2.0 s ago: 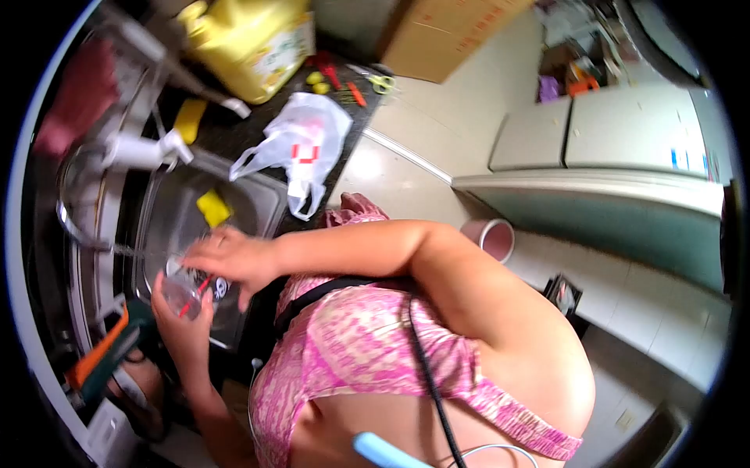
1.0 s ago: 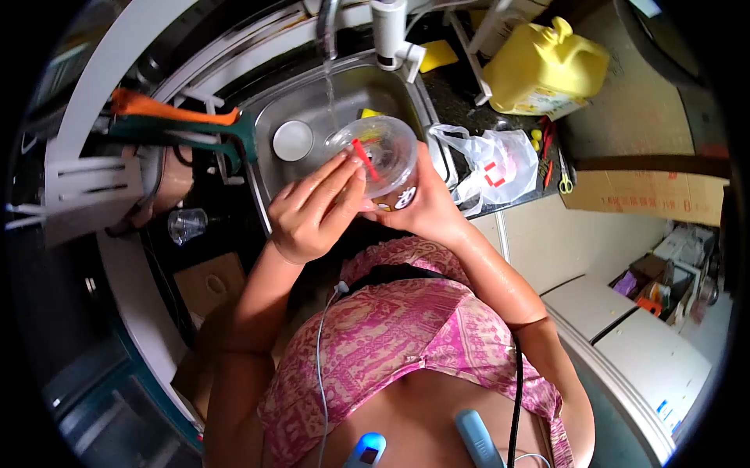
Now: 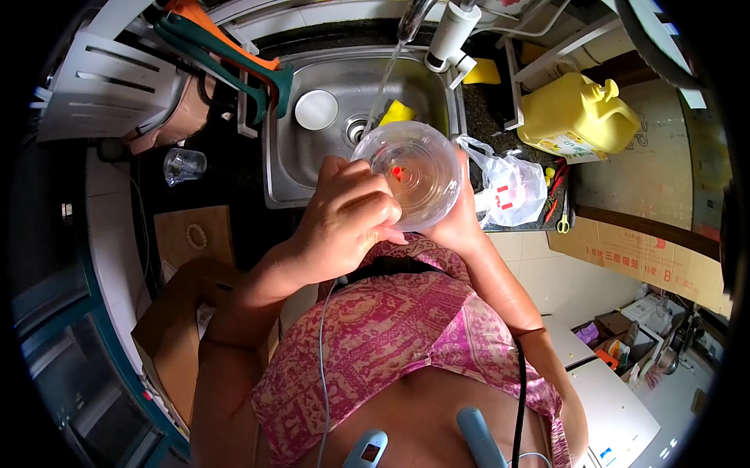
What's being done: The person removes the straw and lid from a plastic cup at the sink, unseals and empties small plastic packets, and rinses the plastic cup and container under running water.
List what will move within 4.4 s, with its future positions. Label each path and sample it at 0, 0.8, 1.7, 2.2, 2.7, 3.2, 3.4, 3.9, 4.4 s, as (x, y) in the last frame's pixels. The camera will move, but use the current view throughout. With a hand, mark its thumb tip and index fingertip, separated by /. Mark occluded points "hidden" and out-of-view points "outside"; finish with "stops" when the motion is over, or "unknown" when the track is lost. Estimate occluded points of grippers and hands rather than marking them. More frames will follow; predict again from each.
clear printed plastic cup: (410, 178) (444, 199) (400, 212) (404, 212) (388, 135) (400, 171) (396, 142) (403, 174) (447, 137)
clear round plastic lid: (407, 175) (447, 199) (394, 214) (398, 215) (374, 109) (387, 173) (393, 133) (394, 176) (444, 132)
red straw: (397, 172) (456, 213) (391, 228) (399, 224) (366, 103) (384, 175) (390, 123) (386, 177) (441, 129)
scrap of clear plastic film: hidden hidden hidden hidden hidden (359, 82) (467, 171) (333, 84) (289, 132)
left hand: (403, 241)/(385, 225) (393, 197)/(402, 136) (376, 172)/(401, 136) (355, 166)/(382, 145) (460, 164)/(463, 153) (349, 81)/(350, 38) (462, 208)/(498, 181) (328, 70)/(356, 42) (306, 145)/(302, 121)
right hand: (393, 208)/(426, 144) (428, 218)/(430, 140) (400, 220)/(415, 142) (419, 252)/(395, 153) (392, 184)/(393, 138) (411, 204)/(400, 139) (395, 178)/(412, 122) (413, 203)/(405, 141) (430, 175)/(454, 115)

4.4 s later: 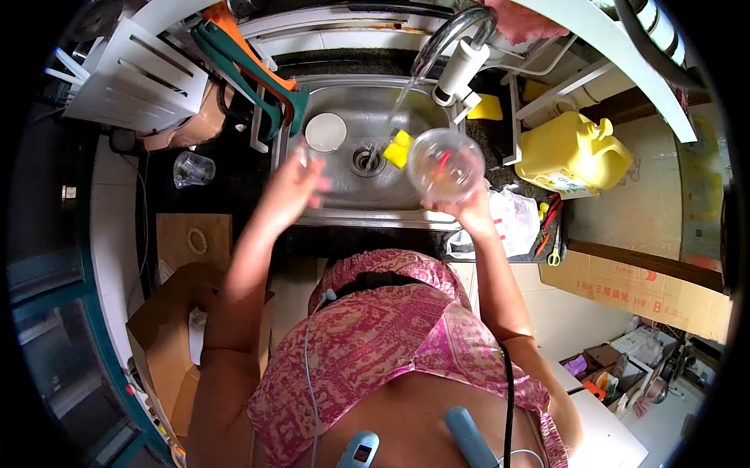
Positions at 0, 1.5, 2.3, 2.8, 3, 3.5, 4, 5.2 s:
clear printed plastic cup: (448, 170) (419, 178) (434, 200) (404, 188) (401, 188) (388, 184) (404, 183) (418, 161)
clear round plastic lid: (445, 165) (418, 173) (408, 164) (372, 166) (365, 171) (356, 174) (369, 181) (378, 171)
red straw: (443, 161) (281, 211) (323, 228) (338, 235) (334, 239) (329, 234) (343, 234) hidden
left hand: (317, 166)/(314, 143) (390, 165)/(405, 160) (387, 188)/(382, 164) (369, 169)/(377, 169) (360, 167)/(366, 170) (354, 162)/(358, 166) (376, 167)/(376, 164) (401, 195)/(379, 147)
right hand: (430, 204)/(456, 149) (408, 205)/(433, 156) (415, 207)/(432, 167) (384, 166)/(389, 173) (382, 157)/(382, 177) (378, 149)/(372, 182) (406, 147)/(378, 168) (429, 175)/(417, 164)

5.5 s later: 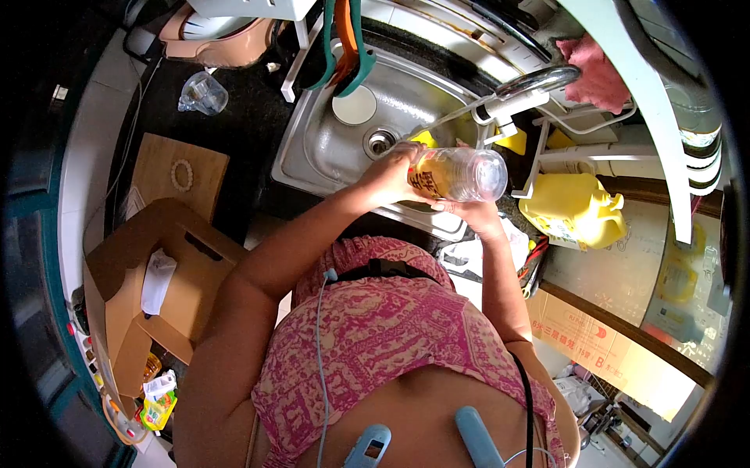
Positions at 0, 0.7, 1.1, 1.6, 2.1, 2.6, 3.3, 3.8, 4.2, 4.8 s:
clear printed plastic cup: (457, 174) (469, 166) (468, 167) (475, 168) (476, 173) (464, 170) (463, 178) (458, 176) (448, 171) (456, 171)
red straw: hidden (353, 189) (361, 176) (369, 159) (359, 168) (349, 160) (352, 143) (337, 148) (328, 159) (332, 223)
scrap of clear plastic film: hidden hidden hidden (348, 113) (330, 129) (309, 126) (342, 140) (314, 131) (325, 144) hidden
left hand: (427, 198)/(421, 146) (374, 150)/(385, 121) (367, 136)/(372, 110) (367, 115)/(368, 99) (343, 130)/(347, 119) (321, 123)/(323, 114) (353, 147)/(355, 128) (312, 108)/(315, 96) (314, 132)/(318, 120) (354, 176)/(345, 176)
right hand: (437, 205)/(458, 151) (455, 180)/(478, 153) (443, 185)/(472, 154) (456, 181)/(488, 152) (456, 187)/(487, 161) (440, 188)/(471, 158) (444, 193)/(464, 167) (436, 193)/(466, 166) (429, 188)/(454, 160) (438, 188)/(458, 159)

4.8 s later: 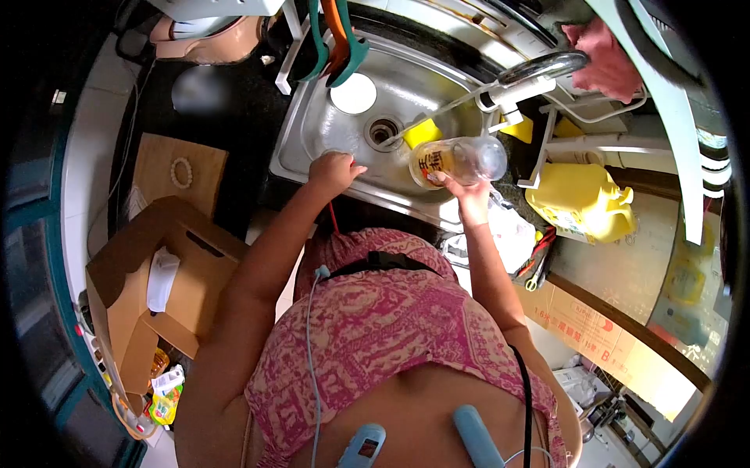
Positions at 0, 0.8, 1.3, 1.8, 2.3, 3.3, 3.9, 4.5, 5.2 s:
clear printed plastic cup: (458, 161) (447, 162) (450, 163) (455, 167) (479, 167) (468, 159) (455, 160) (454, 158) (446, 163)
clear round plastic lid: (416, 166) (410, 158) (412, 160) (423, 167) (434, 161) (418, 157) (410, 163) (411, 166) (408, 171)
red straw: (333, 215) (338, 154) (324, 158) (314, 161) (362, 163) (357, 178) (391, 191) (390, 191) (384, 188)
left hand: (355, 167)/(345, 167) (331, 121)/(342, 119) (343, 151)/(342, 154) (341, 161)/(341, 160) (351, 168)/(349, 164) (380, 148)/(377, 152) (403, 152)/(409, 161) (406, 157)/(410, 166) (400, 159)/(402, 153)
right hand: (440, 179)/(460, 149) (425, 182)/(456, 150) (427, 183)/(455, 150) (434, 184)/(461, 154) (471, 175)/(489, 158) (449, 183)/(473, 143) (435, 183)/(461, 146) (435, 183)/(456, 146) (426, 182)/(457, 146)

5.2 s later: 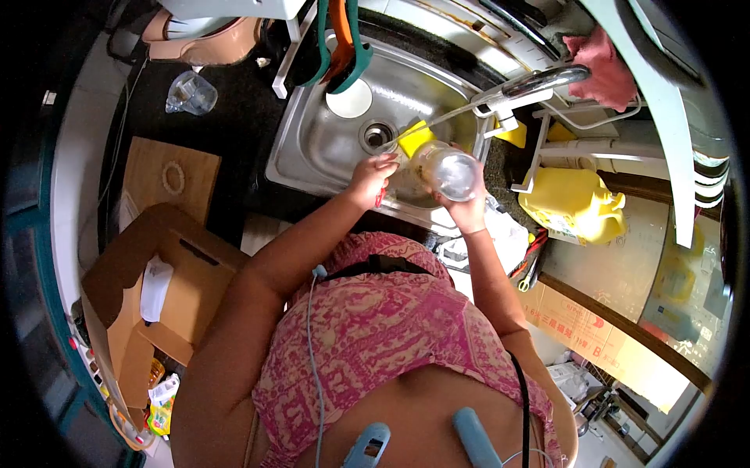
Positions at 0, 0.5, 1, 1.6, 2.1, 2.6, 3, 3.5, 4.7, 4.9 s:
clear printed plastic cup: (445, 171) (439, 171) (450, 169) (455, 182) (464, 220) (462, 224) (465, 234) (454, 226) (454, 208) (454, 207)
clear round plastic lid: (407, 178) (399, 171) (407, 173) (420, 142) (440, 163) (437, 154) (446, 167) (413, 174) (418, 160) (421, 160)
left hand: (397, 165)/(399, 159) (378, 167)/(381, 152) (403, 169)/(403, 178) (417, 155)/(417, 149) (452, 187)/(460, 174) (449, 175)/(457, 167) (455, 189)/(465, 182) (418, 197)/(440, 179) (420, 187)/(432, 167) (423, 186)/(437, 169)
right hand: (426, 190)/(457, 154) (421, 191)/(448, 160) (432, 184)/(452, 164) (491, 200)/(471, 181) (462, 240)/(479, 190) (462, 234)/(466, 196) (462, 248)/(473, 205) (451, 246)/(458, 197) (454, 228)/(452, 176) (454, 233)/(452, 176)

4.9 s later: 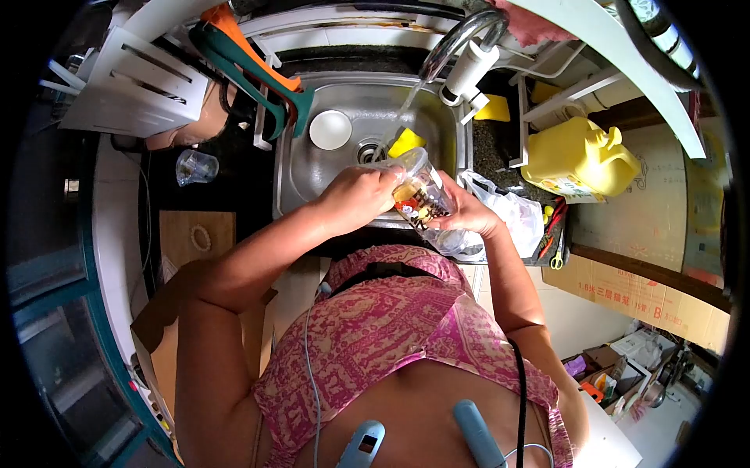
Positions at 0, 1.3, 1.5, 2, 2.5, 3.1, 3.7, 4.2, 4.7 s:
clear printed plastic cup: (430, 204) (447, 217) (466, 234) (478, 255) (469, 253) (500, 244) (514, 250) (516, 265) (534, 273)
clear round plastic lid: (377, 171) (375, 158) (364, 178) (439, 207) (452, 178) (460, 205) (462, 246) (472, 291) (467, 298)
red straw: hidden (360, 183) hidden hidden hidden hidden (459, 212) (495, 260) (457, 272)
white plastic bag with red print: (511, 218) (511, 218) (511, 218) (514, 224) (519, 220) (535, 203) (542, 193) (494, 191) (547, 199)
left hand: (387, 194)/(395, 174) (366, 157)/(366, 161) (349, 166)/(350, 164) (454, 186)/(468, 174) (487, 179)/(481, 174) (500, 201)/(499, 191) (506, 241)/(494, 240) (506, 281)/(506, 281) (497, 295)/(495, 296)
right hand: (435, 229)/(422, 174) (438, 260)/(458, 203) (451, 272)/(478, 220) (458, 291)/(489, 244) (454, 292)/(478, 237) (480, 280)/(524, 230) (500, 266)/(536, 226) (505, 255)/(536, 222) (537, 255)/(561, 241)

